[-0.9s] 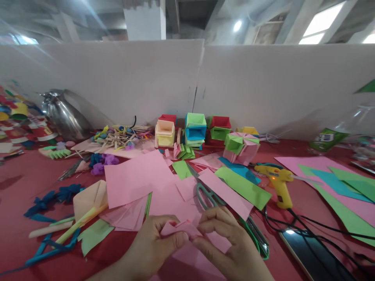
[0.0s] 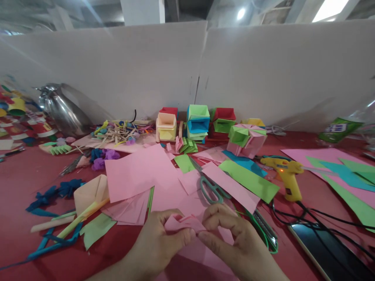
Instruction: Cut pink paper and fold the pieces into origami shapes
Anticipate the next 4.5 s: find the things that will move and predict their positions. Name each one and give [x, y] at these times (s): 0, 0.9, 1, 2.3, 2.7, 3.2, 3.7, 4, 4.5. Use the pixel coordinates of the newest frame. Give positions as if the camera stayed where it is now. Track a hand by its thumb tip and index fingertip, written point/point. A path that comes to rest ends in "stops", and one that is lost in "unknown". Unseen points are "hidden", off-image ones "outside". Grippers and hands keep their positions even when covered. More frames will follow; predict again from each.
folded pink origami paper: [185, 223] [198, 225] [201, 224] [186, 195] [196, 202] [196, 217] [195, 214] stops
left hand: [197, 228]/[189, 237] [188, 218]/[178, 243] [189, 219]/[183, 239] [182, 202]/[179, 215] [193, 216]/[185, 236] [192, 233]/[191, 245] [200, 228]/[196, 251] [202, 234]/[202, 248] [196, 221]/[200, 247]
right hand: [199, 231]/[205, 242] [211, 221]/[221, 233] [213, 215]/[225, 230] [213, 232]/[206, 218] [202, 234]/[220, 255] [200, 242]/[203, 264] [200, 235]/[218, 254] [201, 231]/[213, 252] [196, 234]/[198, 248]

